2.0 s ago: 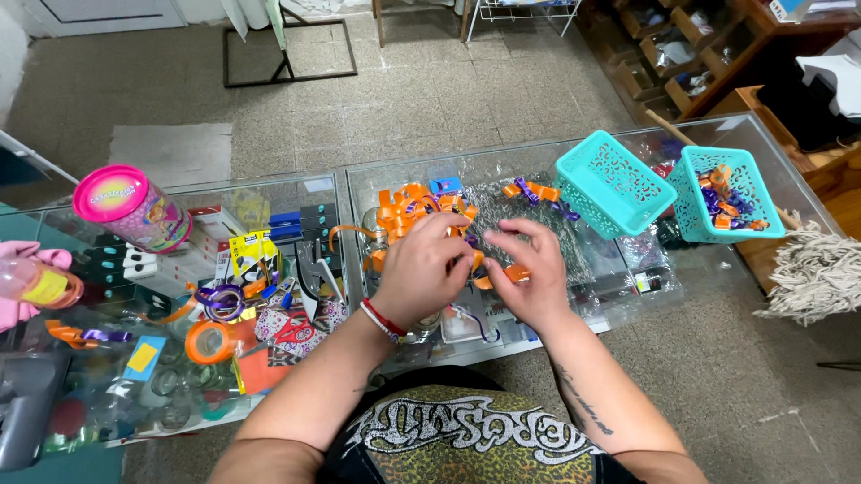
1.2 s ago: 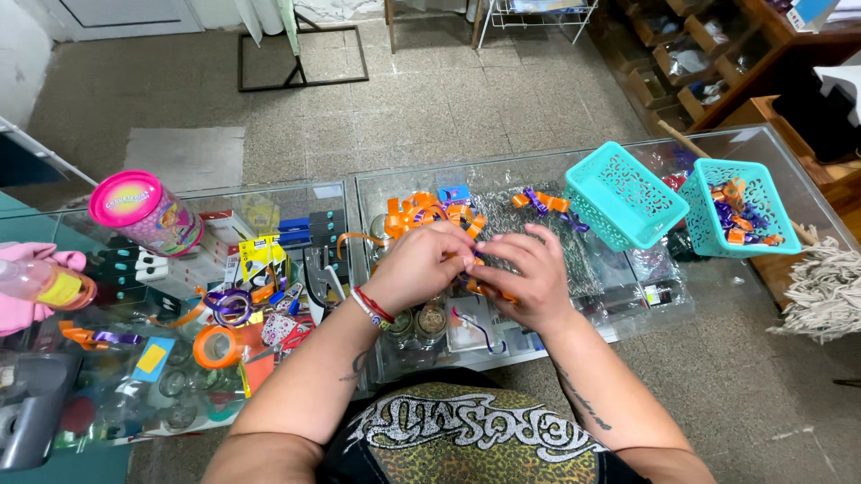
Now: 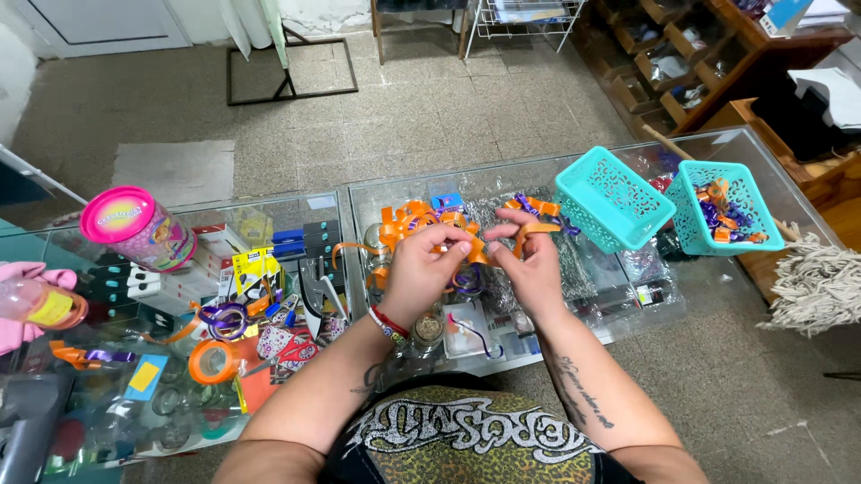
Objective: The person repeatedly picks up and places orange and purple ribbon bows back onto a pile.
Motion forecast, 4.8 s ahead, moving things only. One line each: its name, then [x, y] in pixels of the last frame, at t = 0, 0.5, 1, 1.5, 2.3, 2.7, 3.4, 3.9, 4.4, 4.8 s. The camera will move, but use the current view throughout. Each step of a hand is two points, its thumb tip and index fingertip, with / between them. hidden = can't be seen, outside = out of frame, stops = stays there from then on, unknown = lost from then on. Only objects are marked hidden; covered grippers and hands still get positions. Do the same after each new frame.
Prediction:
orange and purple curly ribbon bow: [421, 234] [420, 236] [421, 233] [421, 233] [424, 234] [431, 240] [433, 250] [438, 249] [431, 242] [425, 238]
orange ribbon strip: [518, 237] [491, 253] [494, 262] [499, 254] [515, 271] [481, 248] hidden hidden hidden hidden
purple ribbon strip: [568, 226] [568, 226] [568, 226] [568, 226] [568, 226] [568, 226] [565, 226] [575, 236] [525, 238] [487, 258]
left hand: [467, 245]/[471, 239] [467, 246]/[472, 235] [476, 255]/[481, 241] [481, 258]/[489, 244] [482, 274]/[487, 270] [451, 273]/[454, 265] [397, 260]/[404, 246] [428, 249]/[434, 244] [459, 253]/[472, 247] [484, 270]/[490, 259]
right hand: [489, 245]/[497, 212] [471, 251]/[472, 242] [479, 257]/[481, 253] [481, 264]/[489, 264] [501, 256]/[504, 261] [564, 249]/[562, 249] [562, 244]/[566, 228] [569, 247]/[575, 238] [523, 247]/[522, 246] [489, 276]/[493, 269]

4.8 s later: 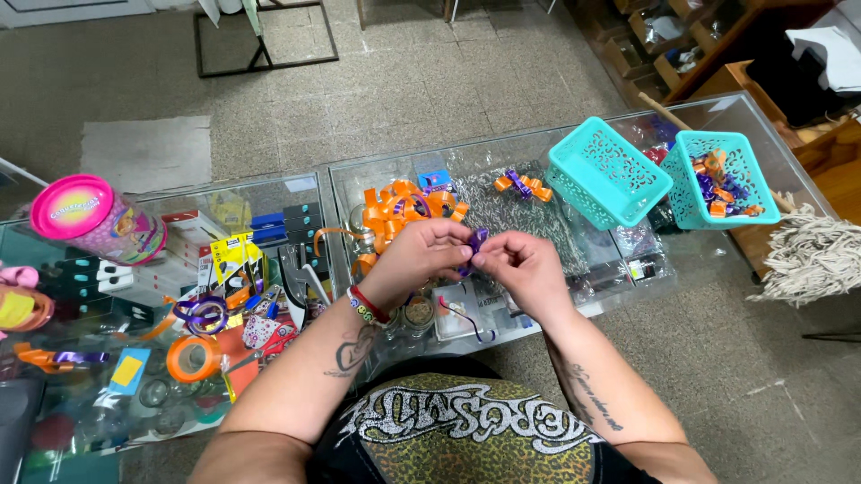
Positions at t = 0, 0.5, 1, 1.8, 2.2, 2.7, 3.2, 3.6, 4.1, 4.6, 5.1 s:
purple ribbon strip: [472, 249] [460, 245] [465, 246] [454, 243] [510, 232] [507, 248] [459, 241] [460, 250] [461, 277] stops
left hand: [471, 253]/[478, 241] [463, 242]/[472, 245] [464, 242]/[476, 245] [442, 221]/[449, 222] [454, 247]/[459, 250] [448, 250]/[453, 251] [451, 241]/[447, 227] [452, 239]/[452, 239] [451, 244]/[455, 241] stops
right hand: [476, 259]/[481, 251] [470, 254]/[469, 239] [480, 250]/[475, 250] [499, 268]/[499, 272] [558, 196]/[550, 200] [553, 185]/[545, 191] [465, 247]/[463, 242] stops

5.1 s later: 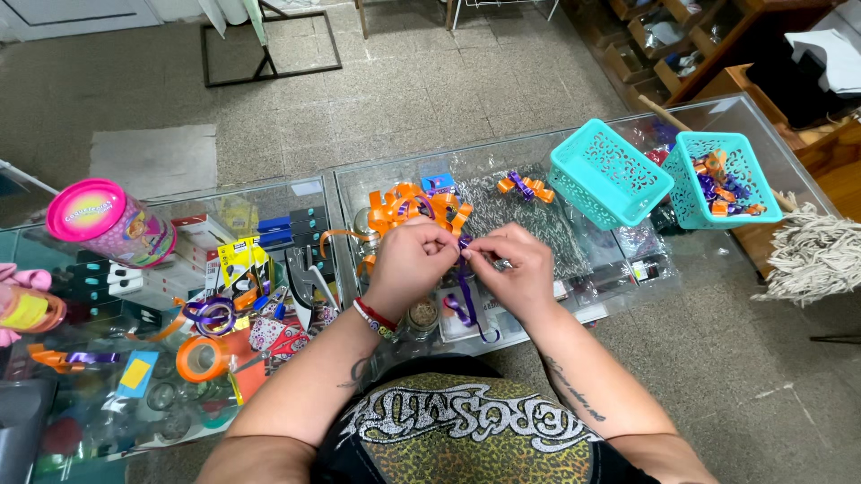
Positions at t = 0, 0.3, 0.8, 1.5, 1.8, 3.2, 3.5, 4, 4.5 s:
orange and purple curly ribbon bow: [414, 222] [414, 222] [413, 222] [411, 223] [413, 223] [420, 235] [420, 240] [422, 233] [413, 228]
purple ribbon strip: [463, 274] [457, 266] [472, 254] [501, 301] [466, 296] [460, 252] [436, 245] [436, 250] hidden
purple ribbon strip: [521, 186] [521, 186] [521, 186] [521, 186] [521, 186] [521, 186] [521, 186] [510, 192] [442, 231]
left hand: [451, 246]/[457, 246] [453, 244]/[458, 243] [457, 243]/[461, 242] [466, 250]/[468, 250] [468, 256]/[474, 257] [423, 240]/[430, 236] [392, 237]/[407, 232] [403, 234]/[416, 228] [446, 224]/[461, 220]
right hand: [467, 249]/[467, 247] [469, 254]/[473, 254] [470, 244]/[467, 234] [470, 248]/[472, 248] [476, 242]/[476, 248] [542, 233]/[545, 229] [543, 229]/[538, 221] [507, 218]/[507, 198] [468, 258]/[458, 238]

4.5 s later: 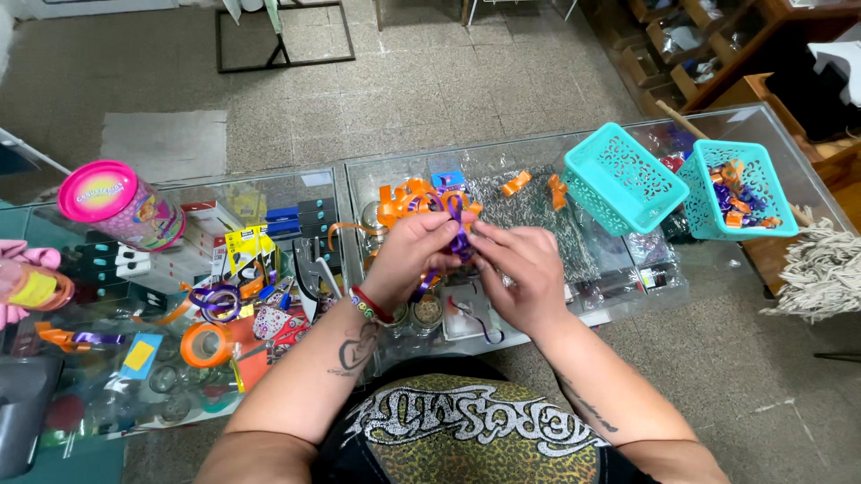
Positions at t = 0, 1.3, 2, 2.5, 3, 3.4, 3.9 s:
purple ribbon strip: [459, 231] [491, 239] [570, 220] [557, 219] [497, 247] [478, 249] [459, 254]
left hand: [458, 223]/[473, 219] [461, 243]/[465, 246] [442, 225]/[452, 224] [463, 272]/[468, 266] [455, 243]/[460, 226] [459, 242]/[455, 221] [453, 235]/[454, 227]
right hand: [479, 259]/[470, 239] [524, 222]/[520, 223] [580, 214]/[573, 214] [646, 158]/[640, 162] [519, 206]/[532, 182] [469, 242]/[463, 234] [464, 241]/[461, 237]

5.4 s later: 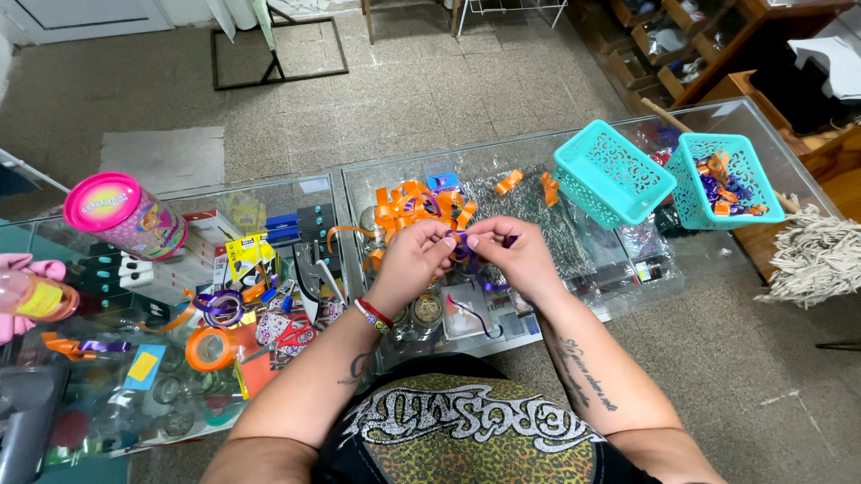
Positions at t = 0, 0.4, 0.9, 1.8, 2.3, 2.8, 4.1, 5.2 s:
purple ribbon strip: [468, 246] [460, 246] [472, 246] [485, 248] [481, 245] [489, 247] [484, 240] [490, 244]
left hand: [452, 241]/[455, 244] [454, 243]/[457, 243] [463, 240]/[462, 243] [479, 252]/[479, 259] [481, 253]/[480, 261] [476, 251]/[470, 253] [474, 241]/[472, 242] [481, 242]/[479, 239]
right hand: [470, 241]/[468, 230] [464, 247]/[464, 237] [465, 249]/[465, 242] [486, 254]/[489, 253] [488, 257]/[489, 252] [479, 259]/[486, 253] [484, 246]/[481, 249] [483, 249]/[483, 251]

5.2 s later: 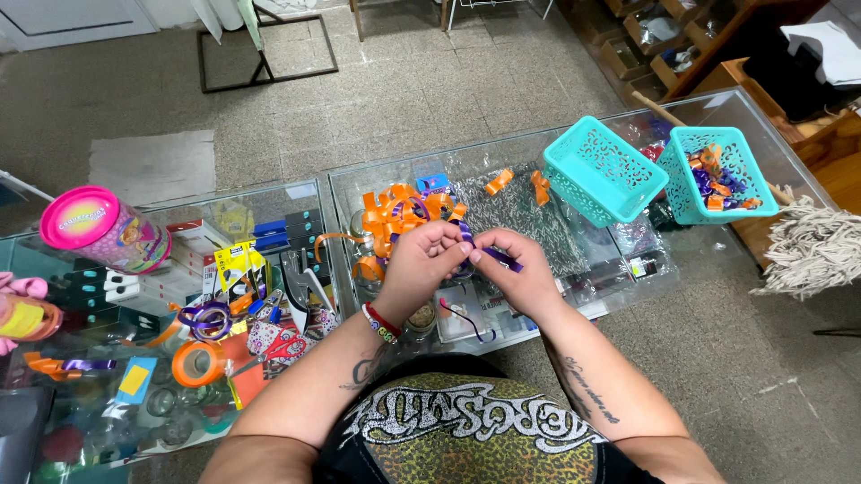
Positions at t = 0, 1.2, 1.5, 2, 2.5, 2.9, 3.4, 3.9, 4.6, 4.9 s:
purple ribbon strip: [480, 247] [475, 251] [473, 251] [474, 252] [471, 250] [472, 248] [460, 244] [467, 248] [458, 238] [455, 240]
left hand: [470, 246]/[469, 242] [458, 246]/[457, 245] [457, 247]/[458, 245] [459, 252]/[457, 251] [453, 244]/[452, 245] [457, 247]/[455, 247] [455, 246]/[454, 247] [457, 246]/[454, 246] [459, 250]/[457, 246] [462, 251]/[458, 248]
right hand: [472, 253]/[473, 255] [468, 255]/[465, 255] [467, 255]/[465, 258] [468, 256]/[468, 262] [464, 257]/[461, 256] [460, 253]/[456, 240] [462, 254]/[459, 251] [462, 255]/[456, 250] [463, 250]/[462, 254] [464, 251]/[465, 259]

